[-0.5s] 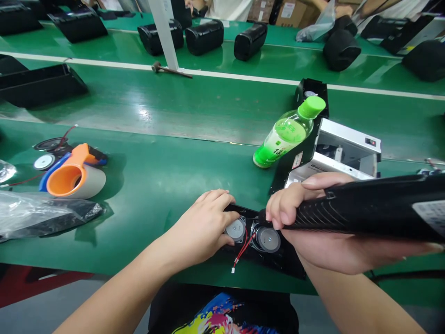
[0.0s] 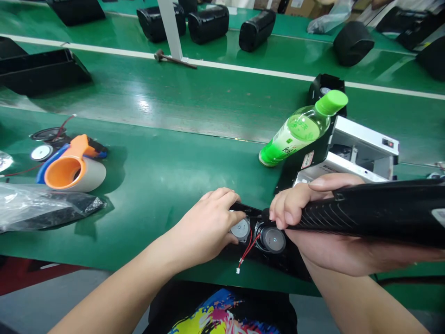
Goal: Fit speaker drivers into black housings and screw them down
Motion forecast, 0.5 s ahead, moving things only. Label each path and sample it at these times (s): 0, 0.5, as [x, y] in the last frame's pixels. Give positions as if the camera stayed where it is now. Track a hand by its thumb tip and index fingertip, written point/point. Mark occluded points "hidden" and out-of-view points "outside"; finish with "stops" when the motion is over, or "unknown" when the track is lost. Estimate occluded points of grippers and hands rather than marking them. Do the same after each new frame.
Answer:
black electric screwdriver: [369, 212] [374, 204]

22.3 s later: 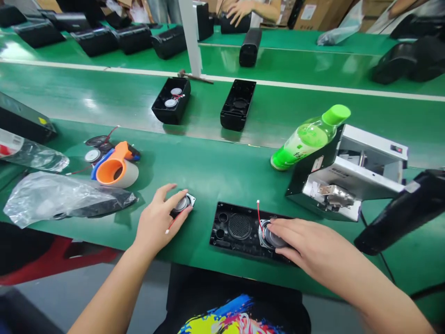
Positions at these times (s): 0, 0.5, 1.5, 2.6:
speaker driver with red wire: [182, 203] [182, 203] [242, 224] [242, 225]
left hand: [187, 205]/[186, 191] [181, 210]/[187, 195] [236, 236]/[240, 219] [232, 233]/[243, 219]

